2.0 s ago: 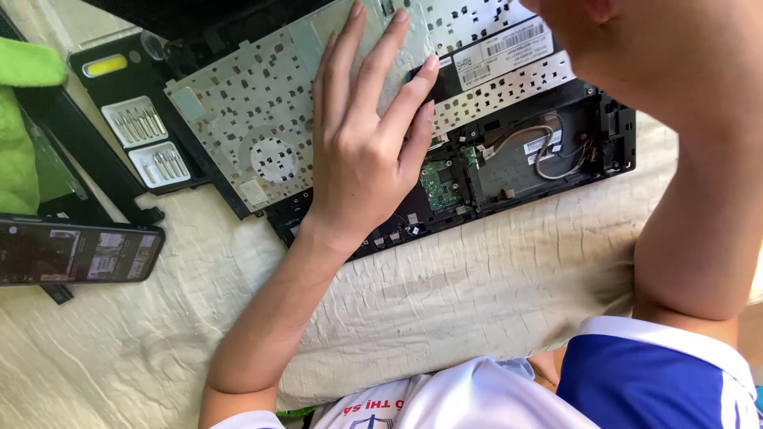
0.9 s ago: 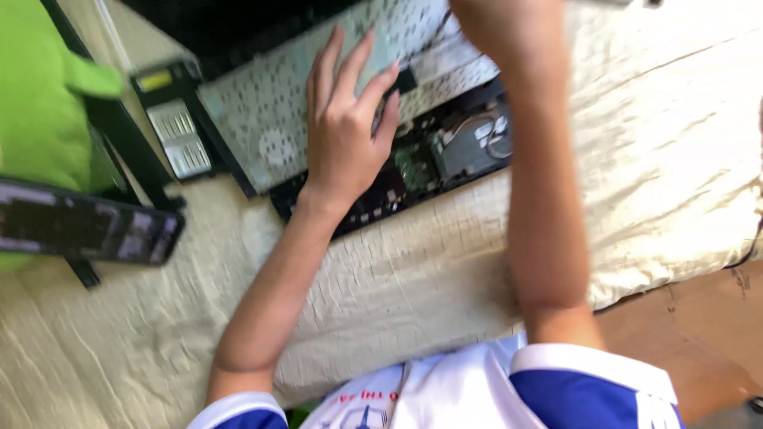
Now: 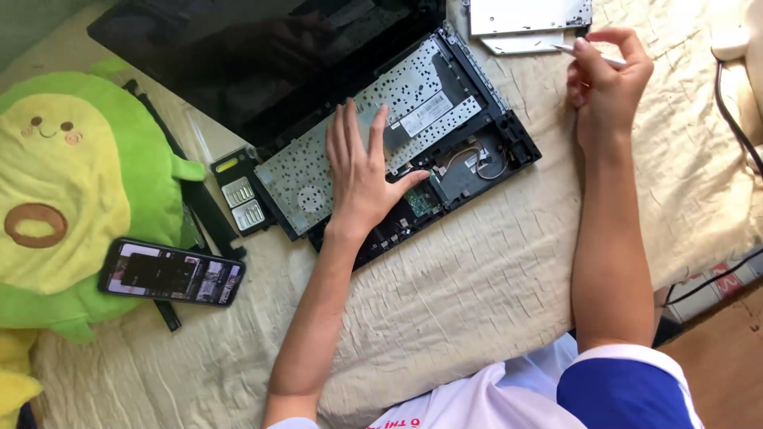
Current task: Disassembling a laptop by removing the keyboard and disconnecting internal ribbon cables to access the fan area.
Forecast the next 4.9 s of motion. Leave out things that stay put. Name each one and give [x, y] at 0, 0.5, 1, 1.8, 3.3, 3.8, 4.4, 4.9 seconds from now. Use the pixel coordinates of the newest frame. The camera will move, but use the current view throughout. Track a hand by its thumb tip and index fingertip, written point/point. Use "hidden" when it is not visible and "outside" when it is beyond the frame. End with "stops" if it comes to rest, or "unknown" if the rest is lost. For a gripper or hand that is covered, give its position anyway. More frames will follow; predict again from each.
black laptop keyboard with silver back: [367, 138] [370, 135] [368, 141] [303, 127] [447, 209] [431, 142] [417, 145] [409, 147]
silver precision screwdriver: [593, 55] [572, 60] [564, 64] [533, 78] hidden [551, 64] [522, 80] [586, 69]
left hand: [434, 175]/[384, 103] [389, 195]/[337, 108] [380, 196]/[343, 128] [362, 233]/[309, 120] [282, 134]/[318, 132] [249, 120]/[311, 137] [321, 167]/[316, 162] [318, 153]/[305, 143]
right hand: [572, 44]/[588, 43] [547, 51]/[558, 59] [541, 52]/[552, 56] [513, 67]/[522, 74] [594, 58]/[555, 74] [536, 68]/[536, 44] [513, 78]/[516, 59] [577, 60]/[584, 73]

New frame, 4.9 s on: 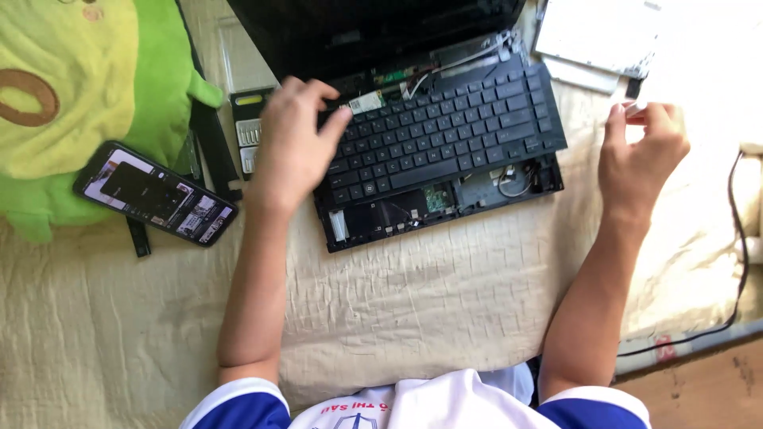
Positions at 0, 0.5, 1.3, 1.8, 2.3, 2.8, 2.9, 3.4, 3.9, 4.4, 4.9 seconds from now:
silver precision screwdriver: [634, 110] [603, 110] stops
left hand: [354, 109]/[342, 95] [402, 158]/[402, 147] [389, 173]/[378, 135] [375, 172]/[360, 182] [361, 173]/[346, 141] [386, 170]/[357, 141] [392, 173]/[364, 138] [396, 174]/[375, 139] [402, 178]/[367, 134] [410, 181]/[372, 134] [407, 180]/[357, 127]
right hand: [628, 98]/[629, 113] [477, 133]/[462, 112] [412, 160]/[418, 132] [411, 160]/[415, 135] [424, 165]/[427, 150] [413, 166]/[423, 146] [416, 165]/[427, 147] [410, 166]/[419, 125] [406, 167]/[426, 120] [439, 164]/[443, 142] [452, 142]/[466, 99]

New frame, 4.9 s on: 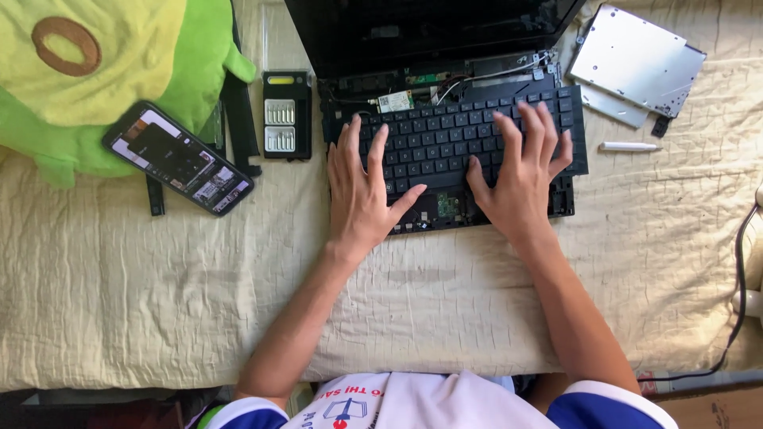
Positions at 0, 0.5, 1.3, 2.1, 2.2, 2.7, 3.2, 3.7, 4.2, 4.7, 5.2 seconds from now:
left hand: [426, 184]/[386, 126] [424, 183]/[385, 125] [421, 182]/[397, 137] [382, 171]/[377, 153] [382, 172]/[375, 155] [402, 179]/[388, 145] [408, 181]/[384, 142] [408, 181]/[385, 140] [406, 179]/[382, 141] [400, 177]/[382, 141] [381, 171]/[376, 151]
right hand: [475, 154]/[496, 115] [453, 180]/[459, 166] [444, 168]/[466, 130] [463, 155]/[482, 128] [466, 154]/[481, 137] [453, 187]/[464, 164] [450, 186]/[452, 169] [510, 139]/[527, 109] [485, 154]/[527, 99] [481, 155]/[521, 106] [484, 148]/[511, 114]

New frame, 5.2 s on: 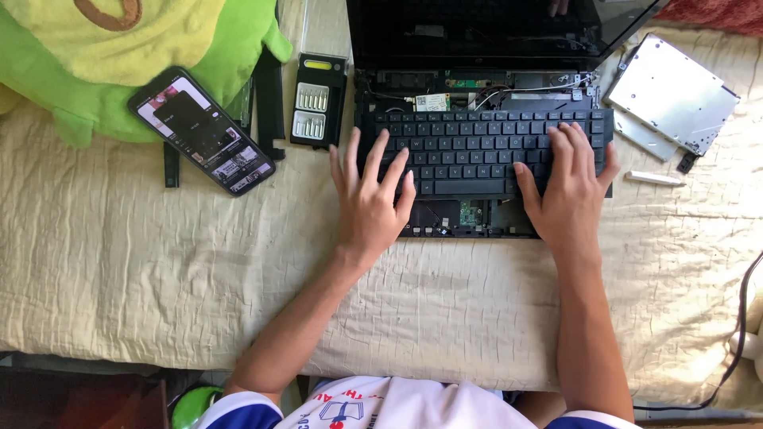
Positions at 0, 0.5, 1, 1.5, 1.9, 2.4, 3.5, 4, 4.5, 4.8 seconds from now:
left hand: [409, 173]/[406, 152] [424, 180]/[405, 156] [440, 191]/[421, 144] [443, 192]/[420, 141] [444, 194]/[422, 139] [454, 202]/[420, 131] [434, 187]/[409, 133] [438, 183]/[418, 128] [402, 170]/[398, 140] [402, 172]/[402, 150]
right hand: [515, 162]/[548, 132] [475, 194]/[484, 168] [458, 217]/[464, 178] [459, 181]/[477, 139] [461, 197]/[474, 154] [463, 192]/[474, 151] [459, 183]/[472, 156] [468, 171]/[485, 138] [502, 180]/[499, 154] [516, 171]/[517, 152]

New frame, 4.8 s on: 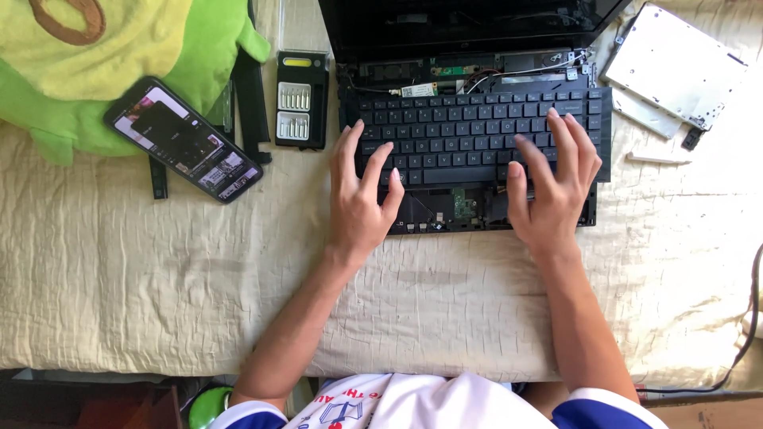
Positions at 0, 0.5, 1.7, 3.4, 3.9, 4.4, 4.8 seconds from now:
black laptop keyboard with silver back: [485, 138] [485, 138] [485, 138] hidden [344, 186] [100, 294] [141, 249]
silver precision screwdriver: [659, 157] [659, 157] [659, 157] hidden [652, 162] [634, 154] [633, 154]
left hand: [392, 168]/[391, 145] [426, 172]/[404, 125] [427, 174]/[403, 126] unknown
right hand: [511, 160]/[512, 140] [497, 181]/[492, 155] [559, 163]/[589, 136] [649, 172]/[647, 172] [624, 159]/[637, 153] [603, 159]/[626, 146] [606, 156]/[632, 145]

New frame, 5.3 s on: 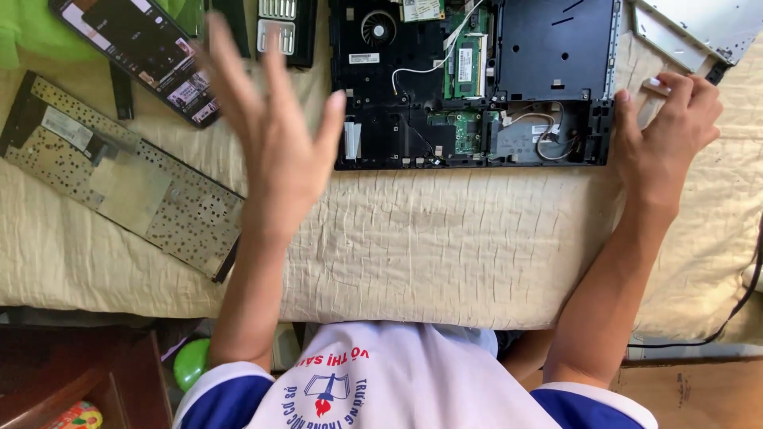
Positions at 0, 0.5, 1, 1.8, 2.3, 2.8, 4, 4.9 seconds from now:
silver precision screwdriver: [663, 86] [673, 85] [604, 46] [421, 77] [400, 62] [378, 46] [358, 59] [338, 45]
thin white antenna cable: [449, 48] [449, 48] [449, 48] [429, 36] [446, 38] [449, 27] stops
left hand: [347, 79]/[273, 17] [404, 96]/[393, 40] [393, 107]/[403, 95] [344, 74]/[341, 36] [345, 72]/[352, 40] [330, 65]/[332, 36] [335, 82]/[337, 45] [332, 85]/[339, 47]
right hand: [623, 92]/[653, 83] [646, 91]/[661, 78] [596, 32]/[598, 51] [406, 79]/[423, 92] [380, 68]/[422, 91] [376, 56]/[368, 43] [375, 58]/[366, 54] [348, 55]/[365, 52]

